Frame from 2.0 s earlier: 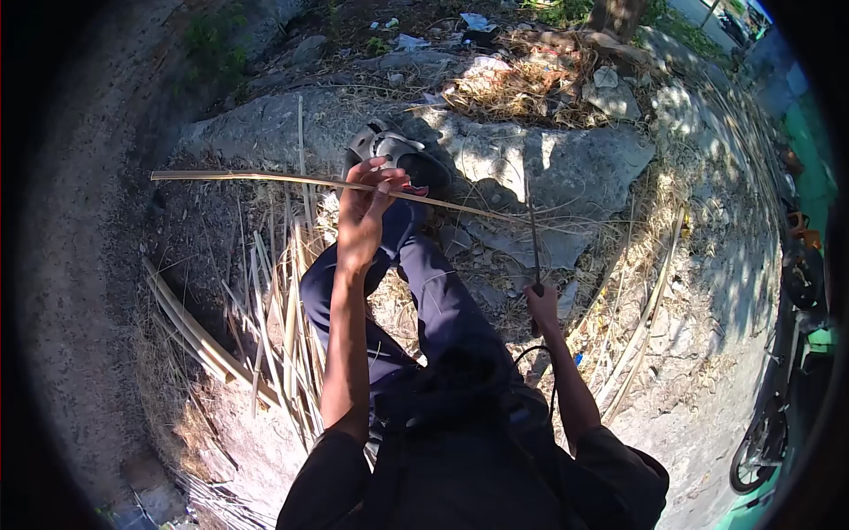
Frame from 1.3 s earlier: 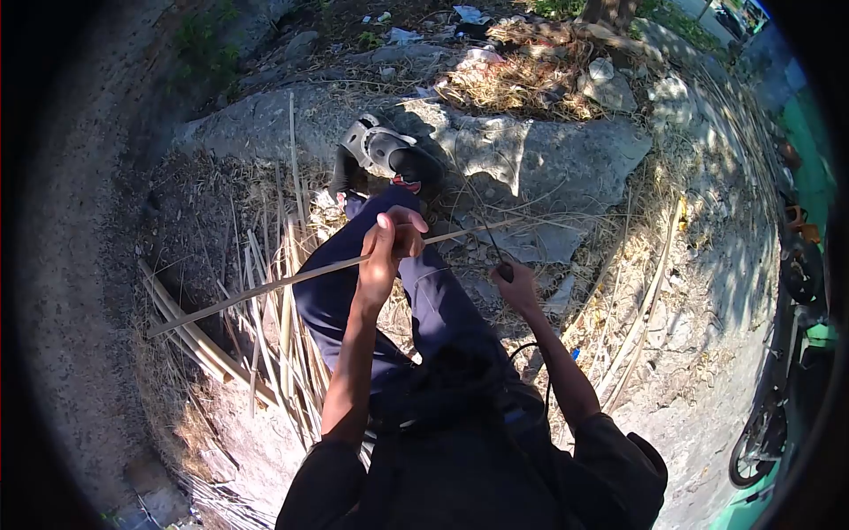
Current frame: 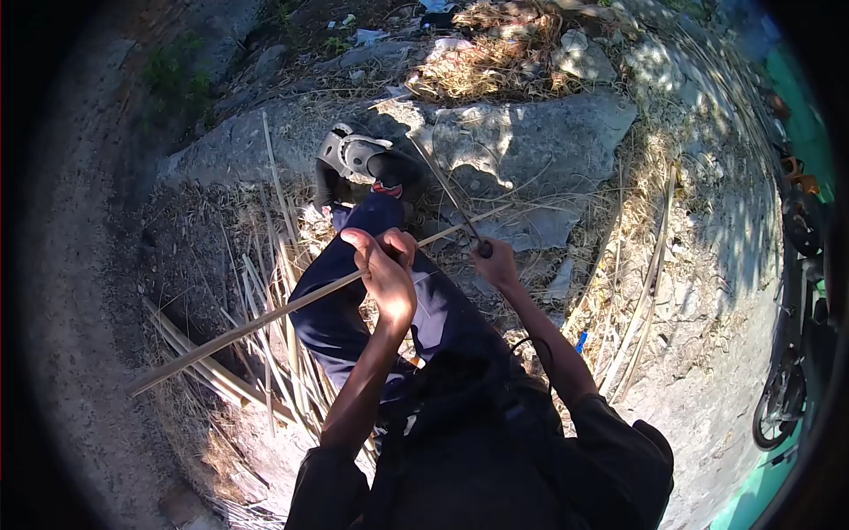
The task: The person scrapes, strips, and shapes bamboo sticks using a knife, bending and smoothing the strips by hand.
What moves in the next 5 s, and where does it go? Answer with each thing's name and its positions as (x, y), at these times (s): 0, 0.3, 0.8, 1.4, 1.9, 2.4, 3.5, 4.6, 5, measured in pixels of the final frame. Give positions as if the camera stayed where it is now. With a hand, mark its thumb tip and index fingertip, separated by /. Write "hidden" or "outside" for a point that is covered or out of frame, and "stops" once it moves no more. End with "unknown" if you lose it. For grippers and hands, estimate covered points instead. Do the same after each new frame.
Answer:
long thin bamboo strip: (325, 290) (322, 283) (314, 264) (317, 261) (319, 237) (286, 236) (286, 226) (312, 210) (308, 215)
long knife with dark handle: (454, 199) (457, 195) (453, 195) (465, 202) (490, 226) (491, 227) (502, 225) (524, 233) (524, 235)
left hand: (341, 235)/(389, 268) (330, 236)/(380, 264) (326, 219)/(377, 247) (340, 206)/(384, 238) (349, 189)/(396, 224) (332, 188)/(390, 219) (341, 180)/(394, 225) (335, 168)/(388, 206) (330, 171)/(379, 207)
right hand: (476, 252)/(480, 252) (476, 247)/(483, 250) (474, 248)/(481, 248) (484, 259)/(487, 255) (501, 269)/(503, 269) (501, 275)/(506, 277) (507, 262)/(511, 263) (523, 278)/(525, 283) (524, 275)/(528, 276)

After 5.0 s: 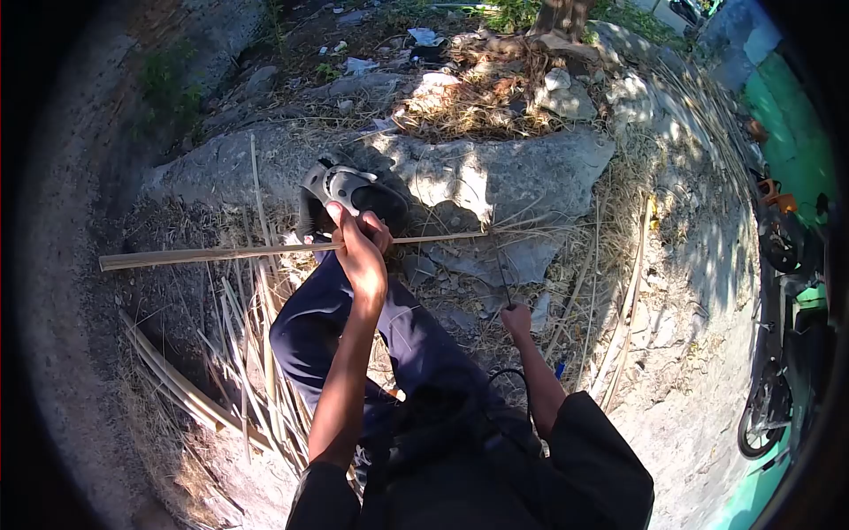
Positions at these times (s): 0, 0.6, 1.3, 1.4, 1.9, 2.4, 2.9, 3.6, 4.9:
long thin bamboo strip: (302, 248) (316, 259) (302, 329) (301, 336) (323, 328) (310, 352) (305, 356) (297, 357) (263, 328)
long knife with dark handle: (503, 270) (499, 265) (518, 289) (505, 284) (497, 293) (510, 284) (430, 264) (443, 253) (447, 255)
left hand: (327, 206)/(371, 244) (337, 213)/(372, 251) (305, 284)/(344, 320) (298, 292)/(339, 326) (262, 310)/(300, 337) (263, 326)/(309, 355) (308, 309)/(358, 337) (321, 314)/(372, 332) (289, 291)/(341, 310)
right hand: (503, 310)/(506, 310) (504, 309)/(507, 312) (515, 320)/(519, 324) (506, 315)/(511, 317) (499, 328)/(502, 332) (508, 315)/(514, 318) (454, 319)/(461, 317) (449, 307)/(452, 310) (455, 304)/(463, 309)

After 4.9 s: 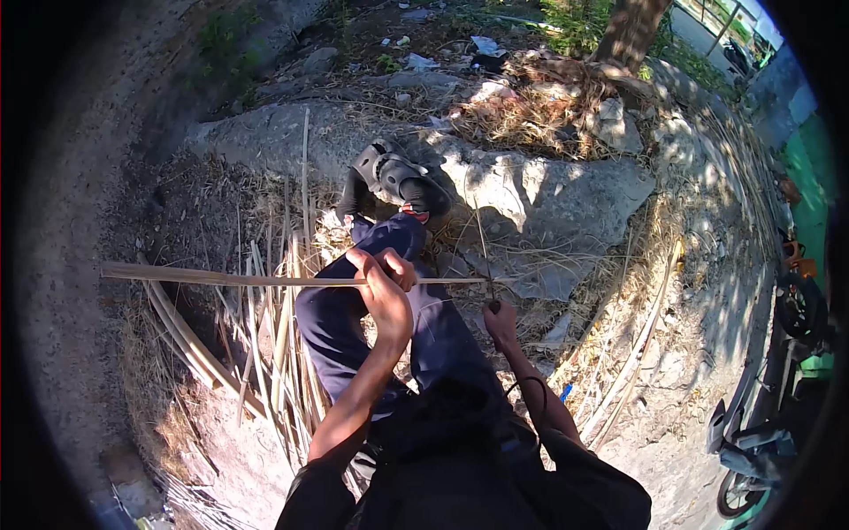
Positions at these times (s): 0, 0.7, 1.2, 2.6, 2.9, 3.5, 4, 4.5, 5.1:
long thin bamboo strip: (312, 282) (309, 206) (313, 193) (502, 126) (469, 129) (466, 130) (461, 131) (439, 136) (371, 143)
long knife with dark handle: (486, 256) (488, 273) (498, 288) (512, 297) (512, 295) (510, 295) (505, 294) (505, 298) (509, 305)
left hand: (348, 250)/(393, 280) (375, 208)/(415, 251) (379, 207)/(426, 237) (538, 146)/(531, 155) (527, 155)/(515, 143) (495, 143)/(503, 142) (504, 154)/(504, 149) (475, 144)/(484, 146) (416, 155)/(412, 119)
right hand: (485, 304)/(491, 311) (489, 319)/(493, 322) (497, 329)/(501, 335) (502, 334)/(505, 340) (504, 331)/(506, 341) (502, 334)/(501, 341) (497, 335)/(497, 341) (499, 337)/(502, 344) (498, 338)/(505, 344)

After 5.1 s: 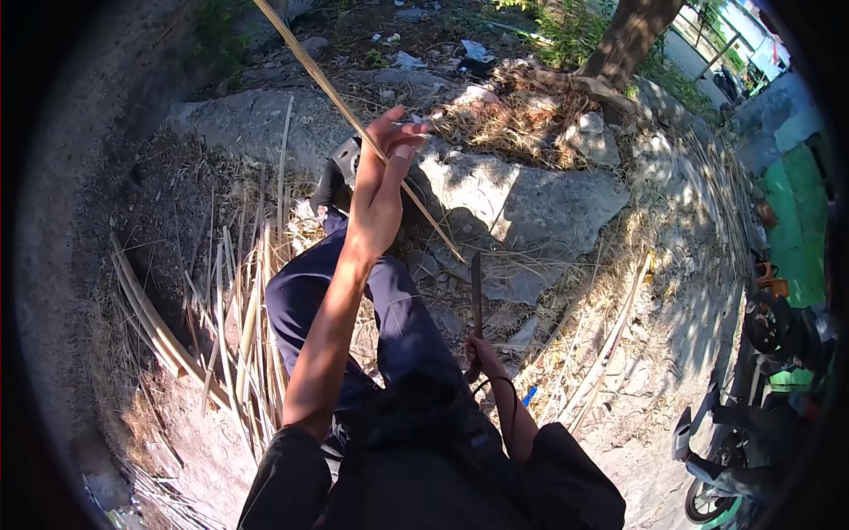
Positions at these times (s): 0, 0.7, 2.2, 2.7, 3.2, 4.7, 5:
long thin bamboo strip: (361, 130) (328, 136) (283, 212) (286, 216) (294, 209) (294, 232) (289, 232)
long knife with dark handle: (478, 305) (477, 257) (449, 224) (451, 232) (449, 230) (453, 235) (458, 241)
left hand: (403, 145)/(403, 111) (391, 177)/(434, 192) (356, 201)/(403, 247) (364, 200)/(410, 244) (358, 191)/(392, 237) (358, 201)/(393, 249) (361, 205)/(396, 252)
right hand: (465, 336)/(472, 343) (462, 305)/(465, 318) (437, 281)/(441, 288) (439, 282)/(441, 291) (441, 285)/(446, 292) (443, 286)/(449, 293) (452, 289)/(455, 293)

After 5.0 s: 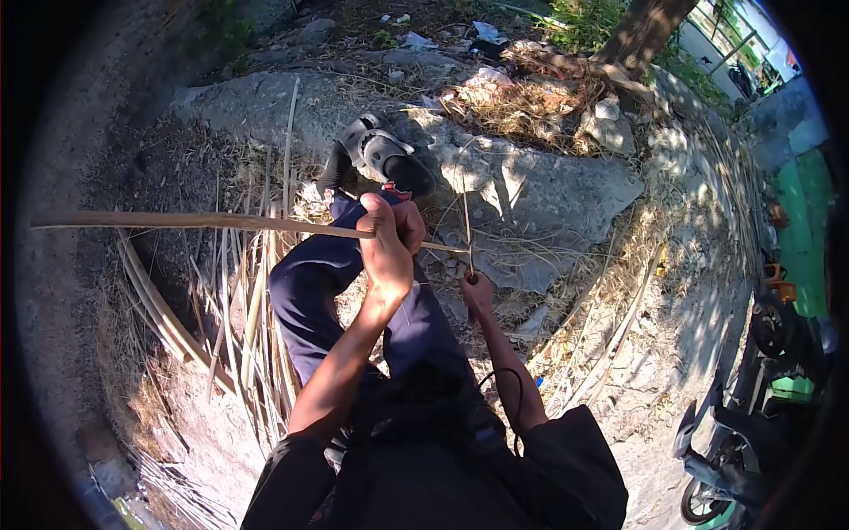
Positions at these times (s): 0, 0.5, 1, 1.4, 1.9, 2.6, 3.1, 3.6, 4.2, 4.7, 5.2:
long thin bamboo strip: (285, 225) (287, 236) (293, 202) (284, 186) (278, 186) (277, 215) (281, 227) (287, 240) (287, 242) (289, 231) (289, 205)
long knife with dark handle: (468, 228) (474, 238) (474, 268) (476, 261) (478, 264) (481, 278) (464, 250) (450, 232) (449, 228) (447, 225) (445, 238)
left hand: (364, 196)/(402, 245) (359, 197)/(395, 244) (342, 177)/(392, 221) (366, 169)/(406, 218) (369, 176)/(410, 229) (349, 184)/(386, 235) (347, 205)/(390, 241) (337, 220)/(385, 253) (350, 216)/(396, 255) (338, 212)/(365, 224) (300, 184)/(346, 216)
right hand: (461, 277)/(464, 281) (465, 277)/(468, 284) (461, 306)/(468, 317) (479, 295)/(472, 317) (482, 293)/(474, 318) (483, 307)/(476, 328) (454, 299)/(464, 305) (447, 291)/(455, 295) (444, 285)/(450, 288) (446, 282)/(453, 283) (450, 292)/(455, 293)

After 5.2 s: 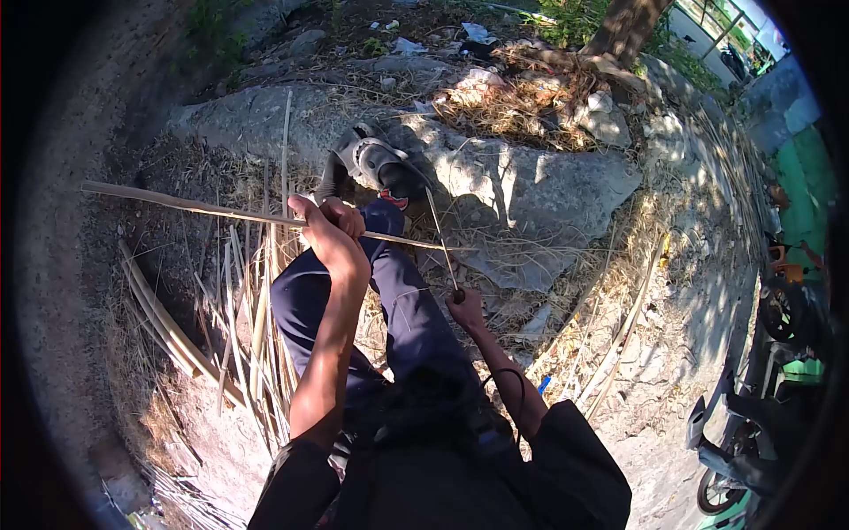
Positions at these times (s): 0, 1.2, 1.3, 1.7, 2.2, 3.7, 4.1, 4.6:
long thin bamboo strip: (279, 220) (275, 187) (273, 177) (274, 184) (273, 196) (274, 242) stops
long knife with dark handle: (442, 242) (473, 268) (465, 271) (472, 273) (479, 281) (448, 232) (445, 234) (449, 228)
left hand: (288, 199)/(336, 227) (321, 177)/(365, 203) (327, 178)/(355, 197) (320, 181)/(365, 216) (321, 187)/(365, 223) (384, 208)/(411, 233) (355, 209)/(394, 247) (357, 214)/(406, 249)
right hand: (450, 296)/(456, 297) (466, 320)/(472, 322) (464, 322)/(470, 323) (470, 328)/(475, 332) (472, 328)/(477, 332) (447, 293)/(454, 299) (449, 293)/(456, 304) (444, 278)/(449, 287)

